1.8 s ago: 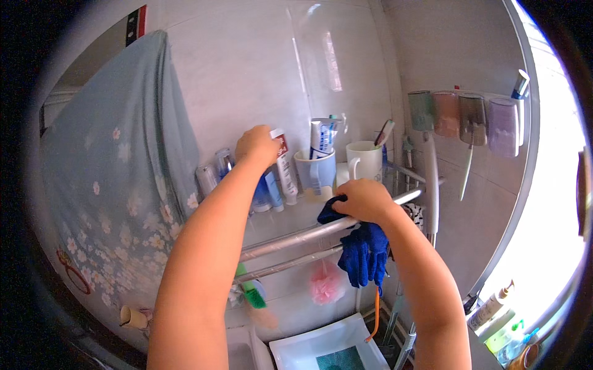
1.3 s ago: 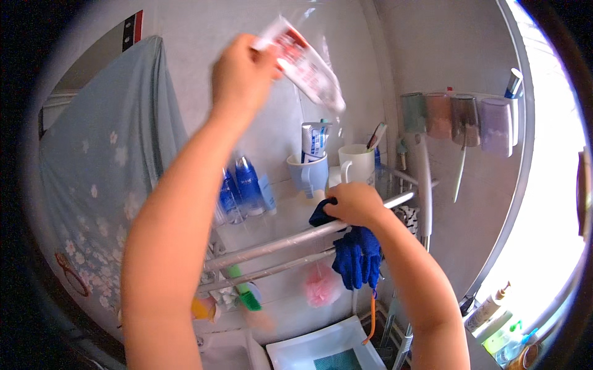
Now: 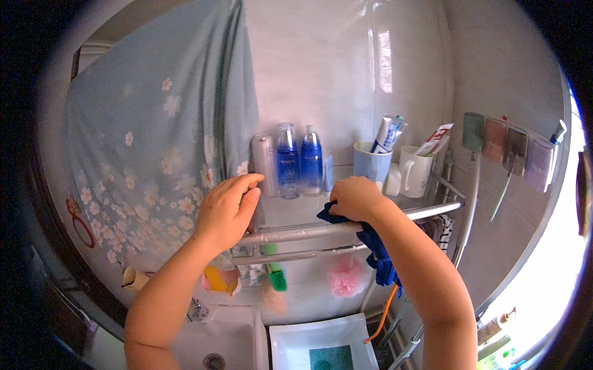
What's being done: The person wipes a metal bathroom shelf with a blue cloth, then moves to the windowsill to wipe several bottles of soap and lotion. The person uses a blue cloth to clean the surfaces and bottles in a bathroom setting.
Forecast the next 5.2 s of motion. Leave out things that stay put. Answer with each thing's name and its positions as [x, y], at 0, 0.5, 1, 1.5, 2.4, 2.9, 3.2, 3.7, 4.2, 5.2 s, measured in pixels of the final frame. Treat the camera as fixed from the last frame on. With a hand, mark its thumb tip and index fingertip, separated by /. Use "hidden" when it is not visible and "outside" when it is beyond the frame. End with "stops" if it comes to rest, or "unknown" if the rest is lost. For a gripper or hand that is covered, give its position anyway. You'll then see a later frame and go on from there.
dark blue cleaning cloth: [357, 229] [340, 229] [323, 226] [226, 238] [431, 222] [364, 237] [390, 226] [435, 224] [359, 251] [329, 248]
left hand: [256, 189]/[258, 179] [241, 193]/[245, 183] [225, 189]/[236, 180] [190, 226]/[198, 214] [238, 253]/[219, 220] [239, 253]/[225, 229] [241, 253]/[223, 231] [246, 256]/[227, 234] [242, 254]/[225, 231] [253, 255]/[236, 233]
right hand: [333, 210]/[338, 202] [304, 221]/[296, 213] [324, 235]/[313, 219] [233, 263]/[218, 236] [438, 225]/[443, 205] [359, 250]/[369, 224] [391, 239]/[395, 212] [439, 228]/[457, 205] [367, 252]/[370, 222] [335, 258]/[340, 228]

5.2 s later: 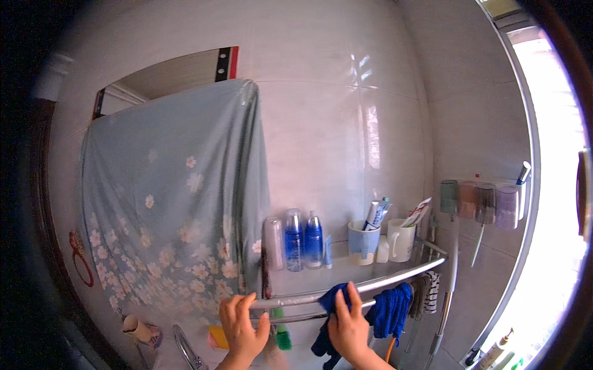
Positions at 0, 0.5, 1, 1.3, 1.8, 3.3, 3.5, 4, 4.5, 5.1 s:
dark blue cleaning cloth: [331, 310] [319, 310] [357, 318] [306, 322] [287, 327] [297, 329] [331, 327] [369, 327] [310, 307] [319, 307]
right hand: [336, 318]/[339, 293] [330, 314]/[321, 294] [366, 315]/[369, 296] [313, 329]/[307, 312] [297, 337]/[289, 318] [307, 339]/[298, 320] [340, 331]/[336, 310] [389, 313]/[392, 295] [318, 306]/[316, 289] [326, 310]/[322, 294]

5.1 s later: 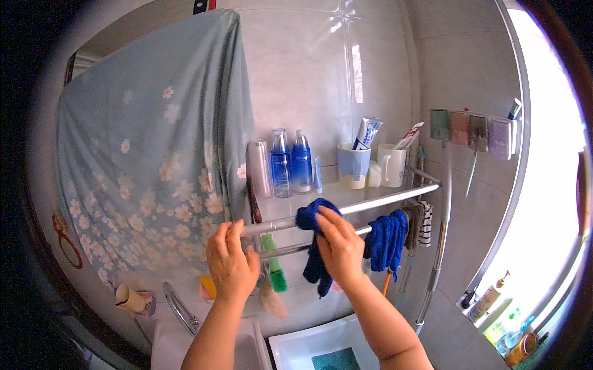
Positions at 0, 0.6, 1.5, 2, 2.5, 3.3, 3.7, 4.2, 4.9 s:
dark blue cleaning cloth: [315, 231] [390, 212] [366, 218] [404, 216] [299, 244] [222, 246] [277, 245] [285, 257] [274, 231]
left hand: [248, 249]/[239, 223] [249, 248]/[237, 221] [244, 247]/[232, 221] [249, 247]/[236, 221] [242, 254]/[222, 223] [227, 292]/[222, 281] [225, 287]/[219, 274] [227, 295]/[224, 284] [230, 311]/[226, 303]
right hand: [322, 236]/[317, 215] [402, 205]/[406, 189] [373, 221]/[375, 198] [417, 203]/[423, 184] [312, 240]/[306, 215] [238, 258]/[221, 232] [291, 246]/[276, 224] [300, 238]/[286, 217] [252, 193]/[253, 190]

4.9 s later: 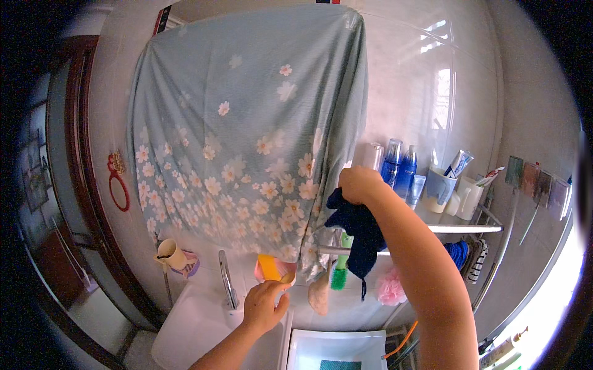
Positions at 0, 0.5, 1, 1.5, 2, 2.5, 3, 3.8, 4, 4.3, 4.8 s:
dark blue cleaning cloth: [358, 231] [349, 206] [355, 223] [368, 254] [342, 329] [319, 326] [325, 333] [302, 316] [309, 320] [309, 327] [320, 325]
left hand: [287, 296]/[286, 288] [281, 311]/[282, 303] [287, 318]/[288, 310] [301, 315]/[302, 307] [318, 323]/[326, 320] [308, 312]/[307, 308] [294, 311]/[301, 298] [299, 299]/[304, 290] [307, 301]/[313, 292] [283, 298]/[294, 289] [274, 302]/[284, 294]
right hand: [348, 190]/[347, 187] [346, 180]/[344, 176] [351, 197]/[343, 194] [387, 246]/[374, 218] [356, 305]/[341, 296] [367, 315]/[360, 309] [360, 336]/[354, 319] [301, 349]/[304, 333] [301, 343]/[309, 328] [339, 330]/[335, 327] [361, 321]/[361, 320]

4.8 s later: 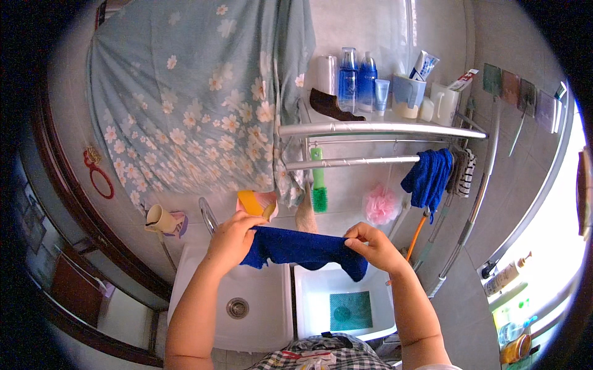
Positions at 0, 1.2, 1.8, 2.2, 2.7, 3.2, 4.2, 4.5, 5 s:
dark blue cleaning cloth: [304, 250] [304, 256] [310, 249] [369, 220] [364, 172] [314, 174] [350, 162] [404, 161] [460, 152]
left hand: [253, 232]/[261, 222] [286, 236]/[291, 239] [277, 231]/[299, 229] [291, 258]/[297, 253] [289, 272]/[296, 269] [273, 278]/[280, 276] [280, 272]/[286, 273] stops
right hand: [347, 241]/[347, 240] [309, 258]/[316, 254] [328, 256]/[307, 254] [372, 214]/[375, 203] [349, 177]/[357, 171] [312, 168]/[316, 161] [345, 166]/[346, 157] [400, 157]/[405, 153] [442, 151]/[448, 147]

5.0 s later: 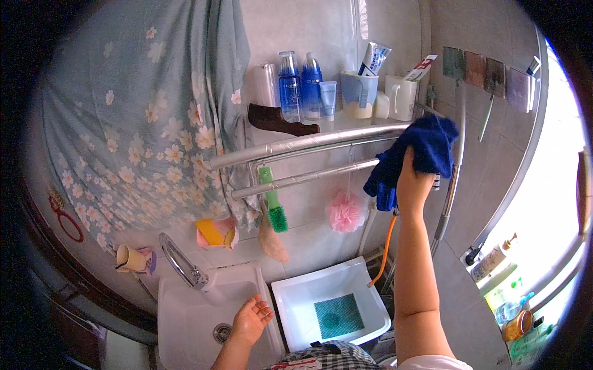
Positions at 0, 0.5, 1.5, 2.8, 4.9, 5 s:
dark blue cleaning cloth: [424, 148] [285, 160] [377, 142] [364, 145] [418, 136] [417, 139]
left hand: [253, 300]/[259, 298] [247, 306]/[254, 304] [261, 302]/[266, 302] [276, 304]/[280, 306] [272, 305]/[276, 309] [273, 305]/[277, 309]
right hand: [404, 151]/[410, 145] [263, 187]/[250, 166] [367, 154]/[366, 134] [350, 152]/[354, 134] [408, 146]/[410, 132] [410, 149]/[412, 134]

